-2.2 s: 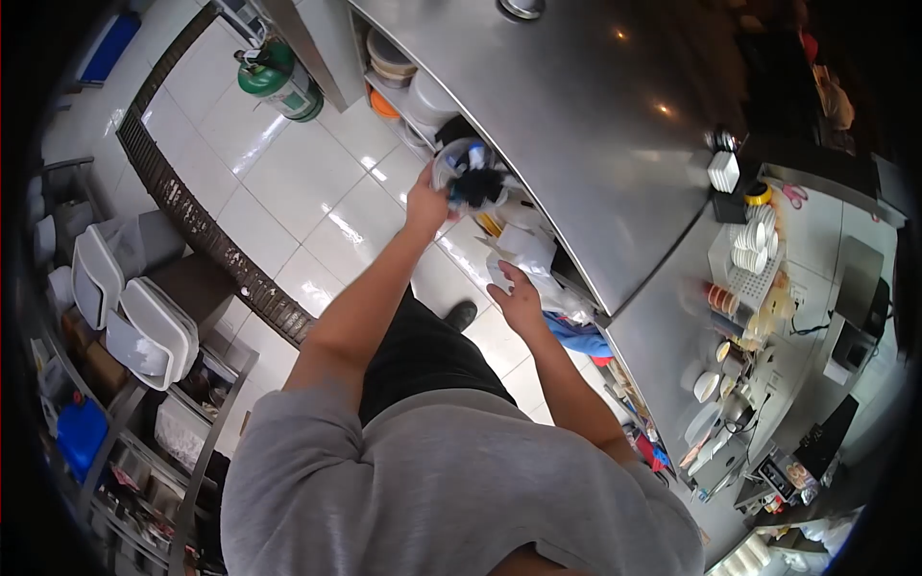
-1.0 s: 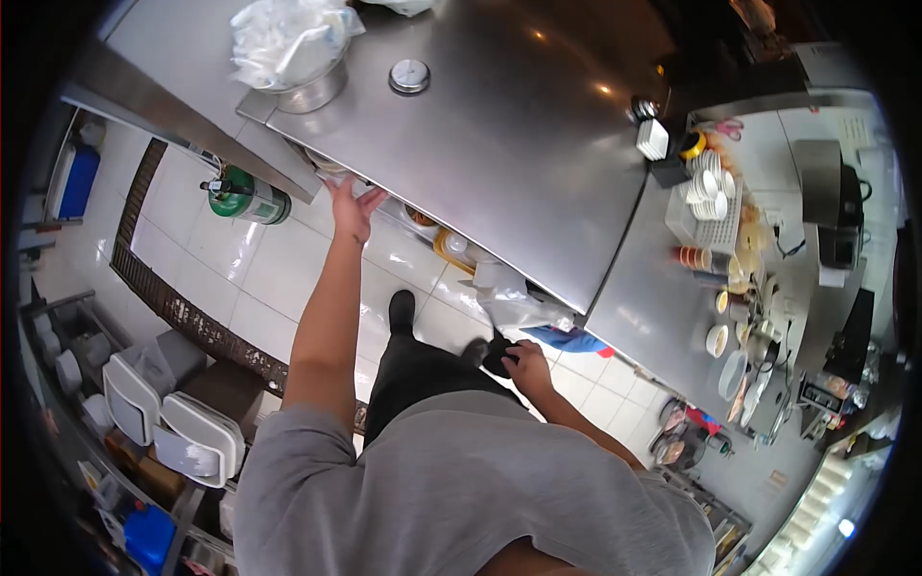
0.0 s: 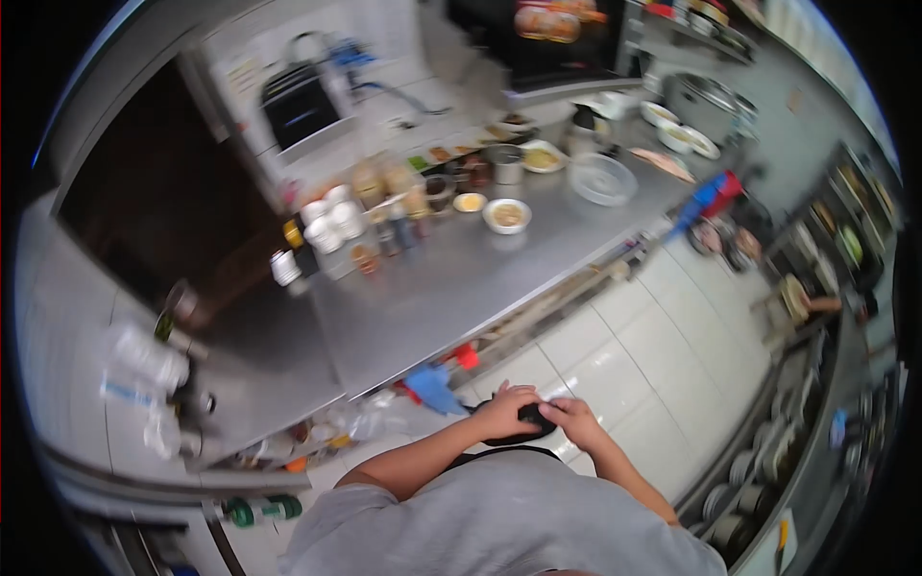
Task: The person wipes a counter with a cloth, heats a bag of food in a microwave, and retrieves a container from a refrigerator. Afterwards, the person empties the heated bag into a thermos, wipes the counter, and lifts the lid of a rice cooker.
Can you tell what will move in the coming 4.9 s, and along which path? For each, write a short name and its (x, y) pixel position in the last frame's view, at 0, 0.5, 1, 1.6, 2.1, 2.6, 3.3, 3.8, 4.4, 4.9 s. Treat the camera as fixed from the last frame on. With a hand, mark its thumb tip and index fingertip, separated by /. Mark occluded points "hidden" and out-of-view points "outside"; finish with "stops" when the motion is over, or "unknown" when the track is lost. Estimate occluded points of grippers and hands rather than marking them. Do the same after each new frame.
black cloth cap: (529, 419) (551, 359) (682, 272) (681, 182) (658, 159) stops
left hand: (534, 430)/(541, 404) (565, 330)/(552, 347) (714, 272)/(705, 267) (700, 153)/(702, 151) (696, 105)/(680, 107) (714, 52)/(716, 51) unknown
right hand: (543, 406)/(543, 416) (619, 321)/(622, 332) (660, 481)/(658, 486) (730, 153)/(728, 154) (714, 46)/(712, 41) (680, 25)/(670, 21) (717, 98)/(706, 106) (712, 153)/(707, 161) stops

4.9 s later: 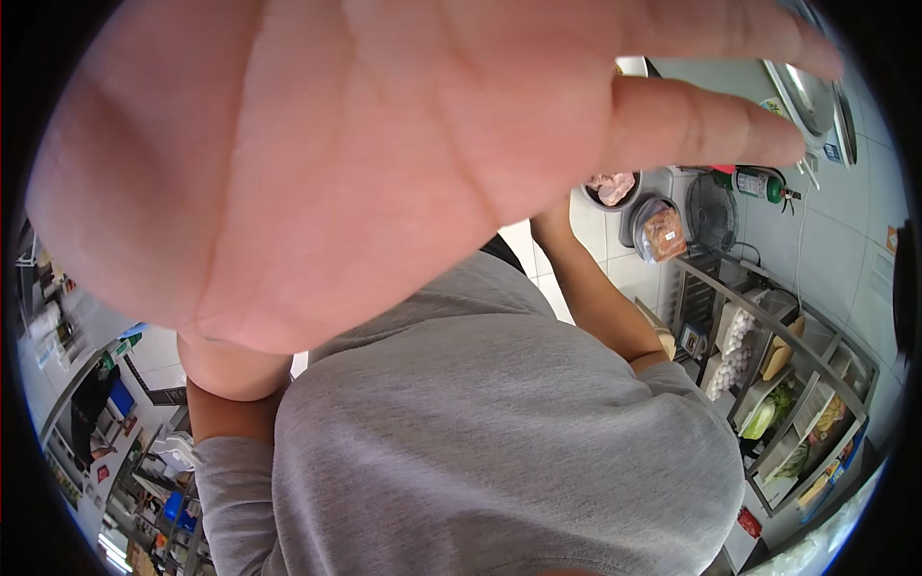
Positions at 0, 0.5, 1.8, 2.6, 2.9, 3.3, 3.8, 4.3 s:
black smartphone: hidden hidden (501, 169) (490, 129) stops
right hand: (522, 159)/(533, 140) (533, 160)/(527, 128) (526, 134)/(509, 107) (507, 141)/(487, 124) (539, 178)/(513, 170) (551, 164)/(526, 141) (338, 186)/(322, 150) (514, 173)/(515, 135)

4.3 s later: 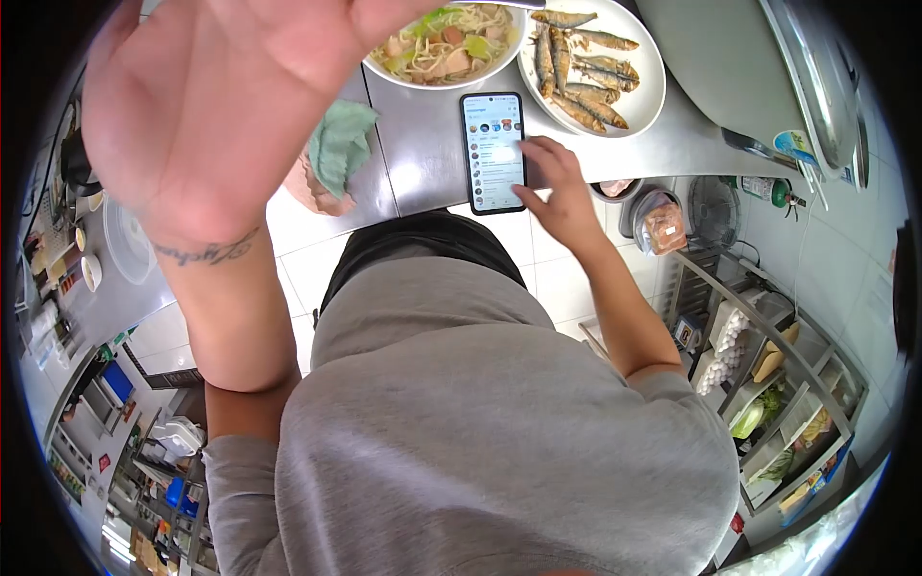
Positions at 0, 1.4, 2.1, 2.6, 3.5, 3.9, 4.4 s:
black smartphone: (494, 153) (494, 153) (494, 153) (494, 153) (464, 163) (461, 159) (446, 177)
right hand: (519, 189)/(521, 148) (546, 193)/(530, 176) (549, 184)/(522, 173) (524, 157)/(508, 140) (505, 171)/(506, 133) (507, 169)/(505, 131) (448, 179)/(524, 141)

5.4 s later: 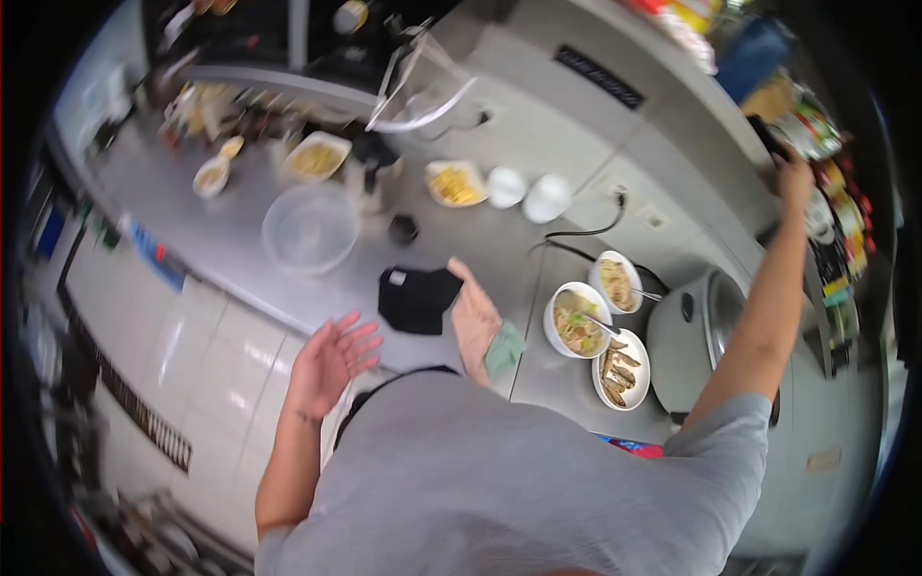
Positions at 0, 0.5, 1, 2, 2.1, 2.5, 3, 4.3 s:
right hand: (777, 154)/(781, 138) (781, 156)/(780, 143) (349, 347)/(337, 339) (307, 327)/(303, 307) (325, 313)/(330, 293) (344, 291)/(351, 280) (186, 93)/(190, 68) (62, 197)/(62, 186)

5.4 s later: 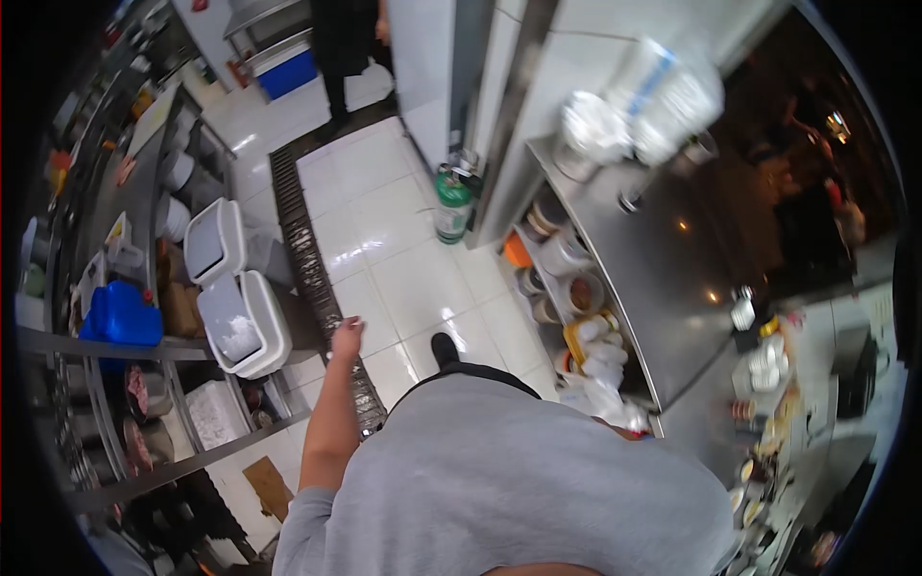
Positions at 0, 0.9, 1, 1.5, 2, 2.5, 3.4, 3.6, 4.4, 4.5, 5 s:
left hand: (362, 323)/(356, 319) (329, 140)/(327, 143) (352, 103)/(350, 107) (315, 112)/(311, 117) (349, 34)/(348, 40) (323, 37)/(320, 41) (405, 5)/(402, 9) outside/(435, 3) outside/(455, 2) (460, 3)/(459, 5) outside/(478, 6)
right hand: (561, 423)/(562, 421) (428, 193)/(429, 198) (421, 167)/(422, 170) (379, 67)/(382, 68) (384, 72)/(388, 78) (377, 31)/(374, 44) (430, 15)/(435, 23) outside outside outside outside

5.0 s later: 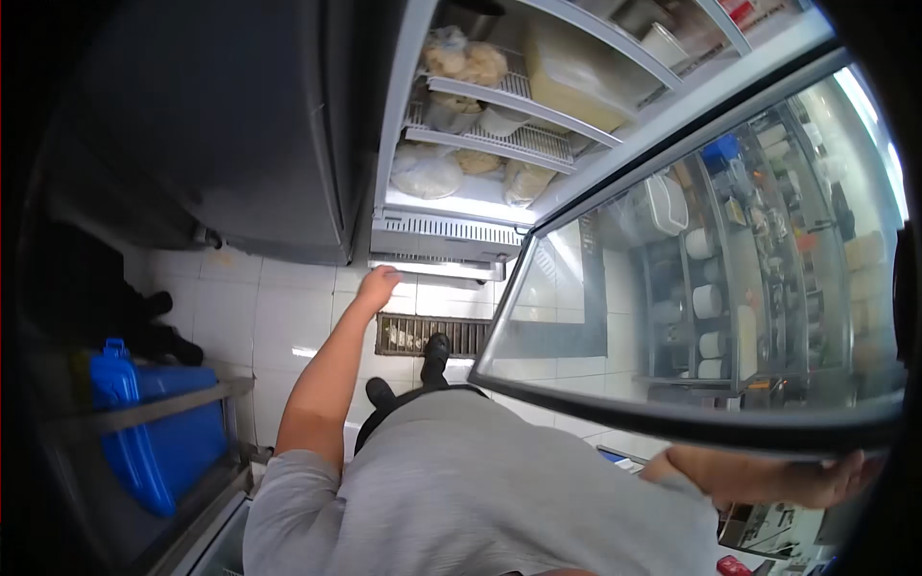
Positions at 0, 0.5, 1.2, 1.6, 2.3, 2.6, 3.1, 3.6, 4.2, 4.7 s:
glass refrigerator door: (691, 274) (696, 267) (686, 291) (670, 328) (513, 108) stops
white paper food tub: (503, 118) (506, 122) (546, 203) (480, 358) (592, 437) (664, 448) (693, 441) (691, 381) (728, 350) (732, 289)
clear round plastic lid: hidden hidden (543, 201) (476, 353) (585, 429) (664, 455) (700, 452) (706, 393) (743, 363) (748, 282)
left hand: (400, 276)/(393, 270) (501, 120)/(497, 124) (521, 214)/(520, 213) (433, 370)/(429, 366) (566, 409)/(579, 395) (670, 430)/(666, 415) (701, 423)/(693, 414) (692, 363)/(684, 366) (725, 319)/(728, 335) (725, 268)/(725, 277)

